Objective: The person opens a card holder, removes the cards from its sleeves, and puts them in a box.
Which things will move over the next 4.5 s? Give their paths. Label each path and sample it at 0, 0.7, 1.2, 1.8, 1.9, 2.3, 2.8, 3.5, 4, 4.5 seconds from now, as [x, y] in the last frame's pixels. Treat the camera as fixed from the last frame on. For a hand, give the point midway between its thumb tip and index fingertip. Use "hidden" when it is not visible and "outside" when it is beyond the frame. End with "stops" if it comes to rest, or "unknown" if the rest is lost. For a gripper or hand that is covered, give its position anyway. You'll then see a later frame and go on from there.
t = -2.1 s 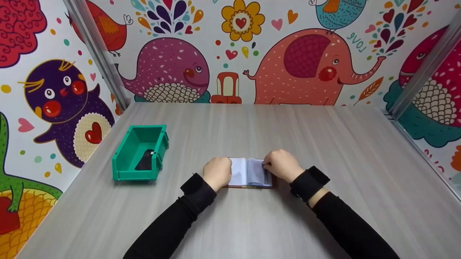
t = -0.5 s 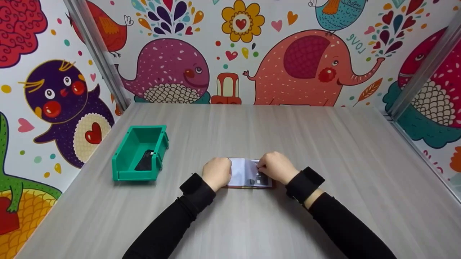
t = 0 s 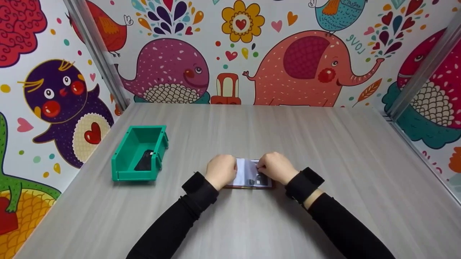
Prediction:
left hand: [232, 174] [253, 175] [255, 179] [253, 179] [253, 179] [248, 178] [242, 172] [231, 174] [225, 174] [224, 176]

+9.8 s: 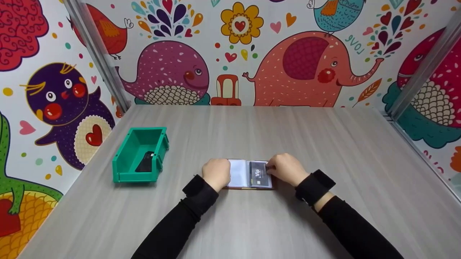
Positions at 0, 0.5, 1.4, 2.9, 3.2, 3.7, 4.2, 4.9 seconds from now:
left hand: [225, 176] [224, 176] [231, 175] [245, 181] stops

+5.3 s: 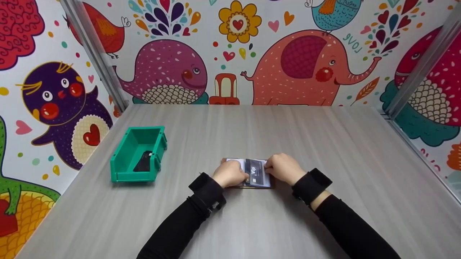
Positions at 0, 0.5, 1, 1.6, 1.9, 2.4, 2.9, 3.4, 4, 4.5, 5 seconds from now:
black VIP card: [254, 172] [249, 171] [246, 169] [245, 168] [244, 168] [232, 155] [206, 138] [185, 130] [158, 127] [146, 132] [148, 142]
left hand: [243, 180] [238, 179] [235, 177] [234, 176] [232, 175] [218, 165] [192, 152] [171, 144] [146, 140] [134, 146] [137, 154]

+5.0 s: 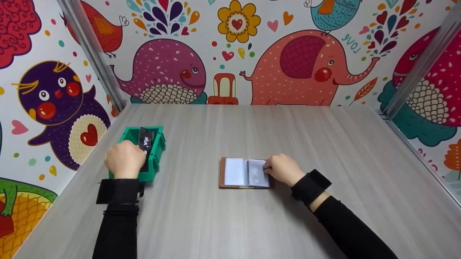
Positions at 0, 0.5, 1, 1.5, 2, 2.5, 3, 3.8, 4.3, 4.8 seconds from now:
black VIP card: [146, 142] [149, 145] [146, 147] [144, 164] stops
left hand: [136, 154] [140, 158] [137, 159] [135, 158] [138, 153] [156, 149] [180, 149] [215, 168] [223, 177] [224, 182]

